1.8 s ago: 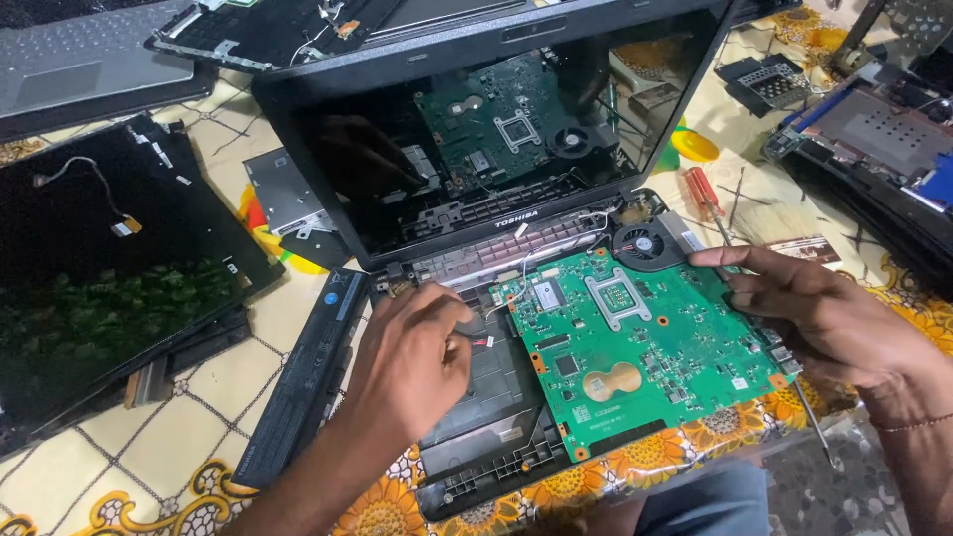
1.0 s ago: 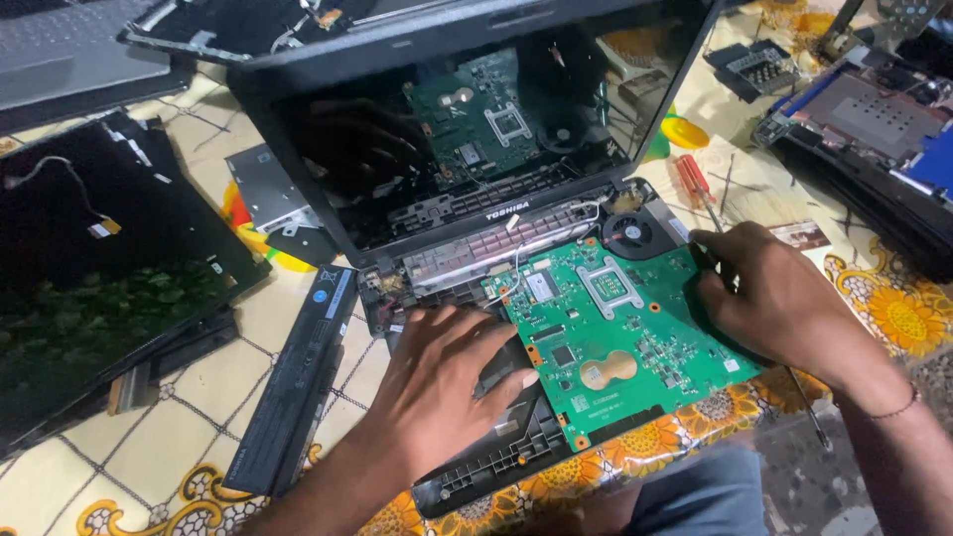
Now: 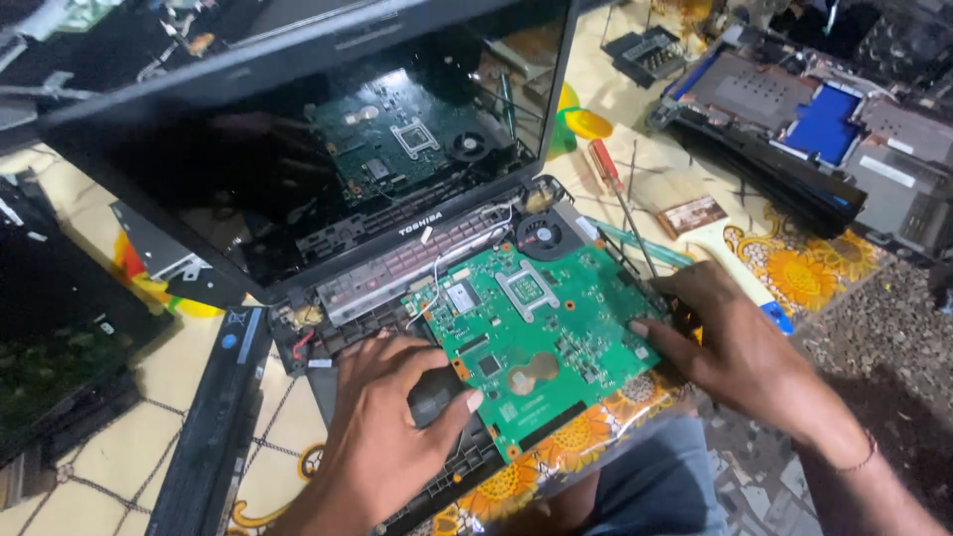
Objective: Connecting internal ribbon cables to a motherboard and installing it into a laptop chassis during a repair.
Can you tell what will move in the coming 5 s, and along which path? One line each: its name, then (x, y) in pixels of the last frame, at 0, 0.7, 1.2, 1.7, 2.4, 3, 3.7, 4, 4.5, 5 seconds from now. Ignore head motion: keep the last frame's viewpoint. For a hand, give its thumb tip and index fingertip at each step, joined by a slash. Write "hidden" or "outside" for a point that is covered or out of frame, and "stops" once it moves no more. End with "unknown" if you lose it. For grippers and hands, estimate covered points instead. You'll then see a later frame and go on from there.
green laptop motherboard: (539, 328) (535, 323) (529, 322) (536, 324) (530, 324) (546, 322) (519, 326) (586, 301) (590, 298) (579, 302)
left hand: (475, 396)/(448, 369) (477, 394)/(447, 358) (480, 392)/(442, 357) (398, 380)/(406, 323) (495, 412)/(486, 372) (535, 477)/(518, 387) (510, 421)/(519, 403) (641, 340)/(673, 297) (700, 310)/(700, 283) (683, 326)/(700, 281)
right hand: (638, 330)/(656, 315) (646, 309)/(647, 284) (641, 308)/(652, 286) (644, 306)/(653, 269) (635, 315)/(645, 276) (698, 346)/(682, 293) (691, 354)/(701, 301) (690, 353)/(689, 306) (680, 353)/(706, 309) (673, 359)/(697, 303)

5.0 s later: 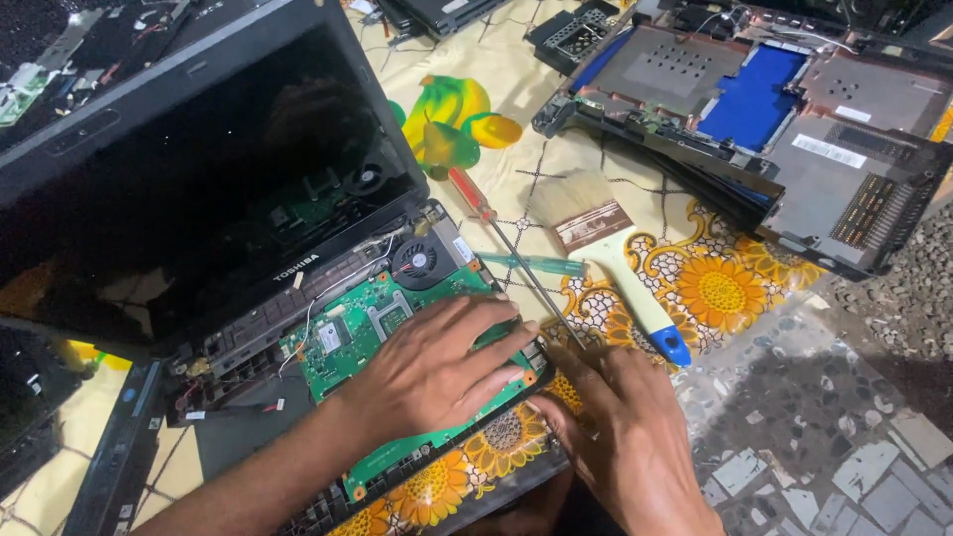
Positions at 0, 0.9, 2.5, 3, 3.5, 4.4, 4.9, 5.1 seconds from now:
green laptop motherboard: (399, 357) (401, 356) (400, 372) (400, 372) (400, 372) (420, 359) stops
green-handled screwdriver: (536, 264) (536, 264) (536, 264) (513, 252) (589, 234) (609, 440) (627, 443) (648, 436)
left hand: (521, 376)/(533, 327) (511, 369)/(527, 332) outside unknown
right hand: (530, 407)/(554, 344) (525, 405)/(544, 353) (555, 269)/(564, 260) (539, 261)/(551, 255) (597, 252)/(594, 230) (640, 499)/(627, 460) (644, 492)/(640, 463) (630, 425)/(623, 405)

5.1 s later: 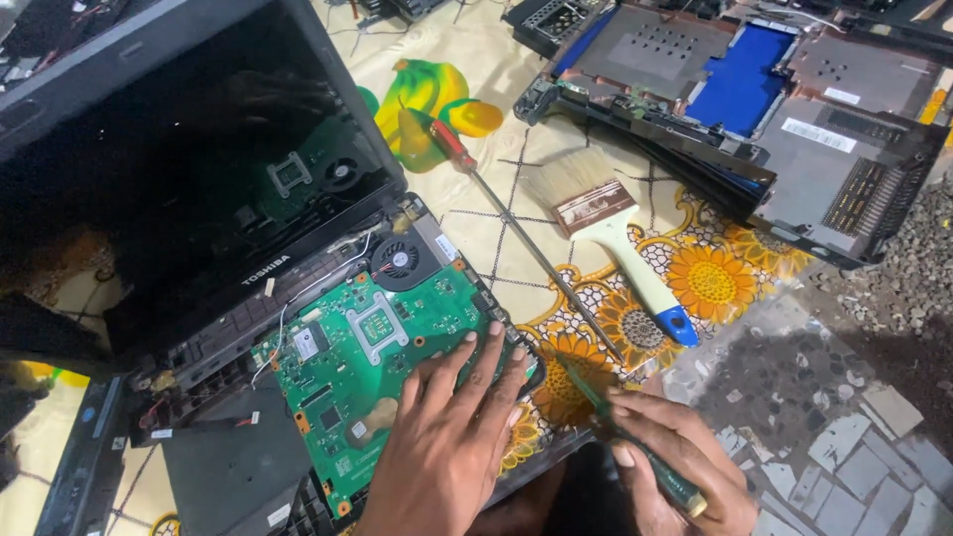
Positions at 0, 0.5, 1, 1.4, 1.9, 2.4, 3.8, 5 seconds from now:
green-handled screwdriver: (637, 444) (622, 454) (615, 365) (538, 267) (562, 284) stops
left hand: (513, 415)/(523, 355) (513, 412)/(509, 350) (507, 424)/(500, 361) (378, 517)/(333, 468) (368, 470)/(309, 438) (363, 498)/(292, 452) (390, 503)/(305, 458) outside
right hand: (619, 435)/(610, 413) (607, 441)/(589, 427) (599, 381)/(587, 353) (561, 311)/(534, 274) (462, 319)/(449, 293) (516, 368)/(514, 332) (531, 446)/(554, 417) (338, 292)/(321, 269)

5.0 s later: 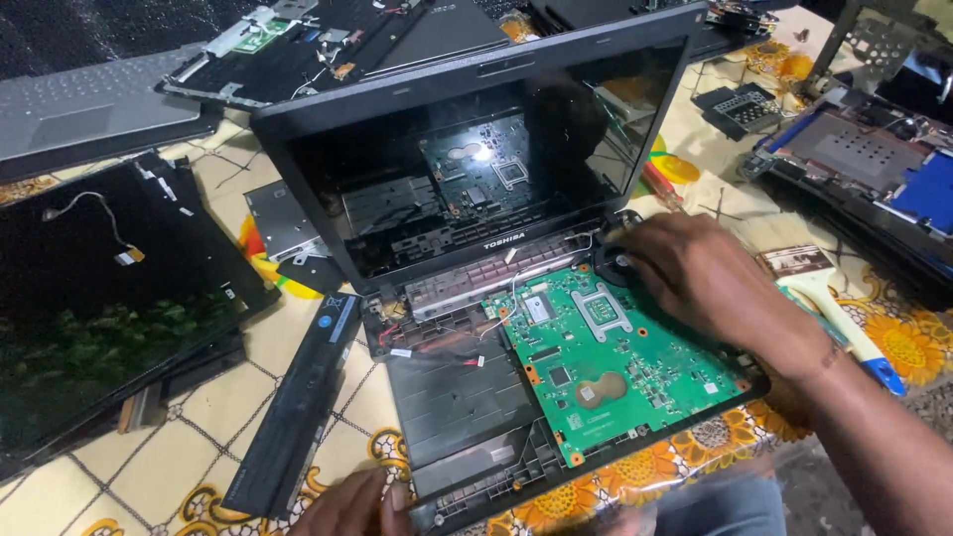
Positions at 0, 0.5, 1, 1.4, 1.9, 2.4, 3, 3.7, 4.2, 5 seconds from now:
black display cable with connector: (599, 250) (569, 250) (559, 257) (546, 255) (546, 260) (540, 266) (534, 275) (537, 275) (537, 277) (536, 284)
left hand: (401, 479)/(382, 471) (398, 484)/(395, 499) (408, 496)/(419, 459) (516, 263)/(524, 262) (527, 270)/(536, 263) (527, 270)/(541, 289) (521, 283)/(532, 289) (521, 285)/(532, 282) (519, 289)/(533, 289) (520, 290)/(533, 295)
right hand: (629, 266)/(615, 244) (580, 245)/(549, 244) (579, 251)/(565, 255) (576, 251)/(579, 256) (554, 263)/(557, 267) (551, 262)/(558, 272) (553, 265)/(552, 280) (545, 261)/(555, 280) (545, 266)/(550, 284) (544, 280)/(557, 285)

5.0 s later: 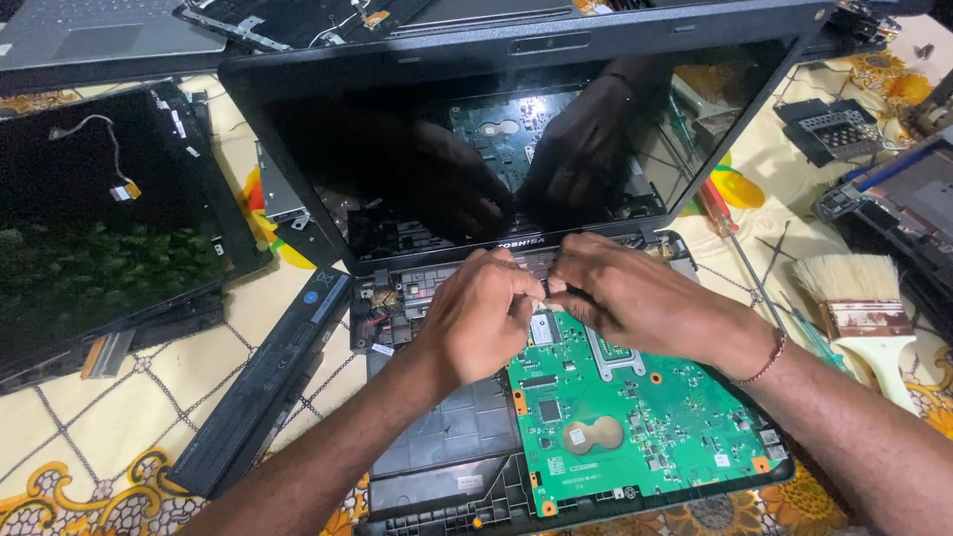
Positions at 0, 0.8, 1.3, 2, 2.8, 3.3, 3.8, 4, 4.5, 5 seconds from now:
left hand: (525, 304)/(538, 312) (523, 304)/(521, 325) (517, 300)/(519, 318) (421, 423)/(424, 410) (355, 493)/(344, 485) (356, 491)/(345, 484) unknown
right hand: (553, 300)/(567, 307) (564, 300)/(569, 309) (584, 287)/(592, 285) (785, 375)/(770, 353) (562, 337)/(522, 321) (515, 318)/(491, 311) (542, 322)/(524, 326) (555, 327)/(537, 333) (551, 317)/(542, 322) (548, 337)/(548, 332)

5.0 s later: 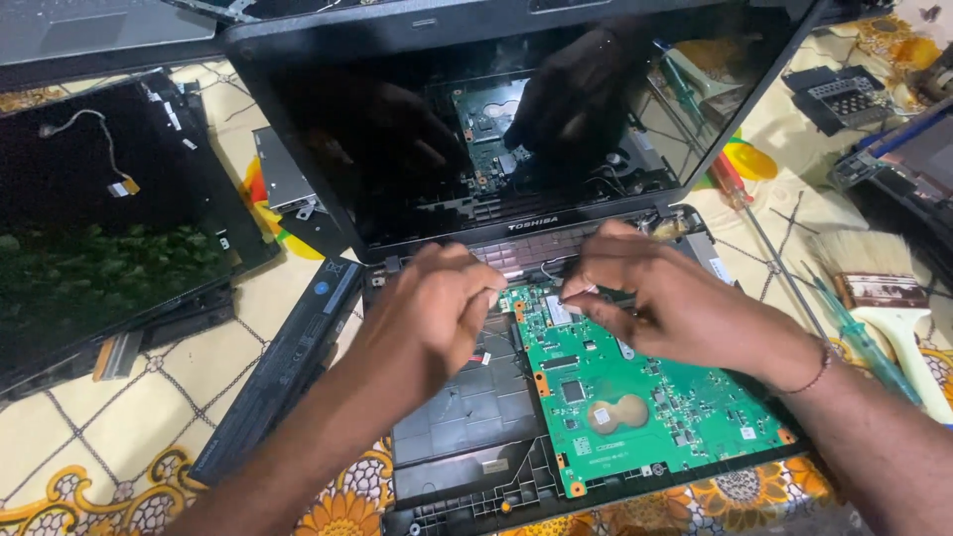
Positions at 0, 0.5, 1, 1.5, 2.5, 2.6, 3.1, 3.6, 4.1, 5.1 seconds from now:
thin white antenna wire: (546, 274) (533, 280) (532, 282) (535, 285) (518, 270) (516, 272) (521, 275) (533, 270) stops
left hand: (480, 299)/(482, 321) (484, 307)/(488, 338) (511, 300)/(500, 329) (525, 286)/(536, 252) (474, 294)/(510, 281) (477, 305)/(510, 286) (491, 313)/(517, 321) (507, 331)/(516, 325) (514, 296)/(495, 326) (526, 295)/(527, 302)
right hand: (571, 316)/(571, 311) (548, 307)/(552, 306) (547, 302)/(548, 303) (543, 300)/(524, 290) (575, 254)/(556, 232) (572, 258)/(554, 233) (565, 276)/(542, 253) (564, 280)/(541, 254) (561, 296)/(549, 288) (554, 297)/(541, 297)

